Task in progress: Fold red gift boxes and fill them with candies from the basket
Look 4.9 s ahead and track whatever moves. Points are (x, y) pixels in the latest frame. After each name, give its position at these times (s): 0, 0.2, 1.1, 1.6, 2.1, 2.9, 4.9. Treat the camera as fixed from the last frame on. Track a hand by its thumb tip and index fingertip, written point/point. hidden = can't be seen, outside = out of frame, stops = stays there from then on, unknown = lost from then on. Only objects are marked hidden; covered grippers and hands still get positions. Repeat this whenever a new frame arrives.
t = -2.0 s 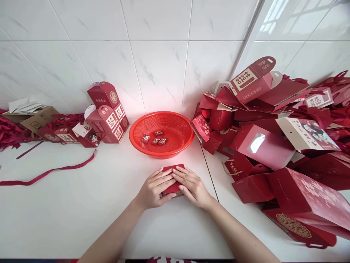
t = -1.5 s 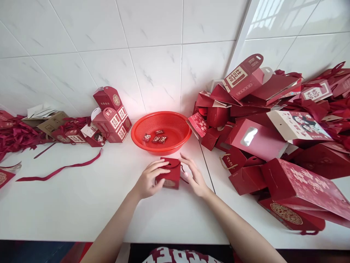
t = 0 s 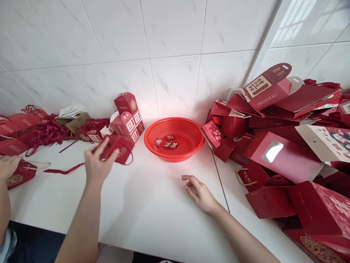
red gift box with gold emblem and cord handle: (117, 149) (98, 107) (119, 109) (115, 112) (116, 110) (116, 109) (118, 106)
red floral-print gift box: (323, 212) (323, 212) (323, 212) (323, 212) (323, 212) (323, 212) outside
left hand: (119, 151)/(107, 139) (105, 108)/(87, 99) (127, 110)/(114, 106) (125, 110)/(103, 103) (125, 115)/(105, 113) (129, 117)/(105, 114) (187, 194)/(195, 185)
right hand: (188, 187)/(182, 179) (188, 186)/(183, 179) (187, 185)/(182, 178) (187, 185)/(182, 179) (187, 184)/(182, 178) (187, 184)/(182, 178) (347, 242)/outside

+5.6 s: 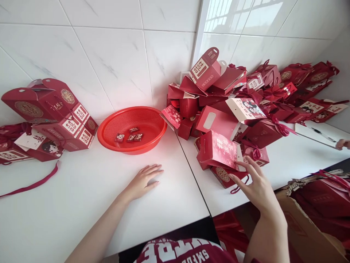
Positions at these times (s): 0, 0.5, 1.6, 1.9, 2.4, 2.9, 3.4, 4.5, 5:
red floral-print gift box: (220, 152) (208, 168) (182, 137) stops
red gift box with gold emblem and white interior: (228, 175) (228, 175) (228, 175) (228, 177) (159, 173) (146, 168) (146, 168) (149, 165) (147, 168)
left hand: (159, 182)/(165, 172) (159, 182)/(165, 172) (158, 184)/(164, 173) (158, 184)/(164, 172) (147, 169)/(152, 161) (119, 170)/(131, 168) (145, 179)/(150, 166) (149, 179)/(150, 176) (148, 180)/(148, 179)
right hand: (230, 174)/(235, 163) (224, 154)/(214, 154) (216, 151)/(216, 139) (231, 183)/(241, 165) (176, 188)/(173, 153) (156, 175)/(154, 165) (158, 178)/(150, 178) (155, 180)/(153, 173) (164, 161)/(166, 160)

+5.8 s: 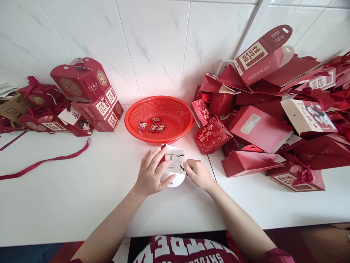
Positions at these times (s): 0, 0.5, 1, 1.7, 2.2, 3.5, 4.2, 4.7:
red gift box with gold emblem and white interior: (174, 165) (175, 163) (179, 162) (184, 167) (180, 167) (163, 179) (168, 169) (168, 165)
left hand: (174, 174)/(170, 161) (174, 170)/(164, 147) (177, 175)/(173, 162) (178, 181)/(175, 170) (166, 171)/(168, 168) (157, 157)/(162, 157) (161, 186)/(161, 146) (164, 176)/(164, 146)
right hand: (183, 163)/(192, 172) (187, 159)/(193, 172) (192, 161)/(187, 156) (192, 156)/(188, 160) (192, 159)/(184, 154) (171, 195)/(175, 178) (174, 178)/(176, 175) (173, 178)/(173, 159)

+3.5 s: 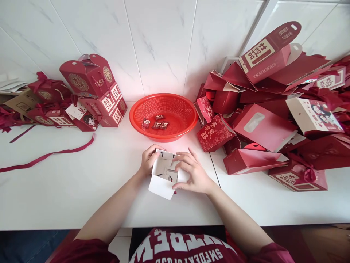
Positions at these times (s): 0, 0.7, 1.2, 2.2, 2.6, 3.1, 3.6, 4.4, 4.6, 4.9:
red gift box with gold emblem and white interior: (165, 172) (171, 163) (171, 159) (173, 161) (173, 159) (171, 157) (171, 158) (170, 162) stops
red and white wrapped candy: (146, 123) (146, 123) (146, 123) (146, 123) (146, 123) (144, 122) (153, 107) (168, 131) (163, 130) (169, 122)
left hand: (160, 152)/(165, 152) (164, 180)/(164, 141) (167, 170)/(167, 141) (151, 150)/(153, 135) (152, 124)/(151, 120) (151, 121)/(151, 118) (160, 115)/(158, 113) (168, 131)/(165, 119) (161, 128)/(159, 116) (158, 120)/(162, 117)
right hand: (173, 188)/(177, 172) (177, 172)/(178, 169) (176, 172)/(176, 154) (177, 176)/(176, 152) (176, 176)/(176, 152) (175, 177)/(174, 151) (175, 177)/(174, 151) (178, 128)/(175, 123) (170, 127)/(172, 131) (176, 122)/(180, 125)

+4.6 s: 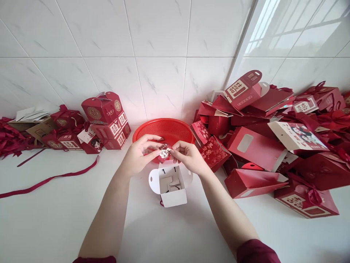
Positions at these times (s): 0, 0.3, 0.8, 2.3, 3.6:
red and white wrapped candy: (165, 152) (170, 145) (167, 147) (171, 150) (171, 152)
left hand: (163, 150)/(162, 140) (161, 143)/(164, 140) (160, 141)/(164, 143) (168, 152)/(169, 150) (174, 153)/(171, 144)
right hand: (171, 149)/(173, 152) (176, 144)/(179, 147) (175, 148)/(177, 151) (178, 154)/(177, 151) (181, 152)/(178, 154)

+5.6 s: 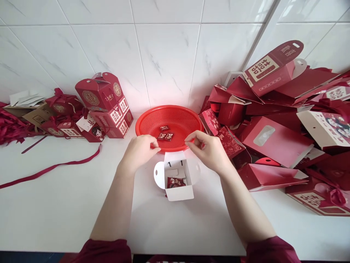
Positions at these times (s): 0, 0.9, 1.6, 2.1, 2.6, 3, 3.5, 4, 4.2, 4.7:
red wrapped candy: (169, 136) (165, 137) (181, 138) (183, 145) (183, 148) (185, 145) (187, 147) (183, 145) (182, 146) (183, 143)
right hand: (189, 143)/(187, 142) (162, 140)/(162, 136) (177, 151)/(181, 124) (195, 150)/(194, 135) (193, 153)/(192, 147) (196, 148)/(196, 152) (197, 149)/(197, 154) (192, 150)/(189, 149) (189, 152)/(188, 151) (189, 150)/(189, 153)

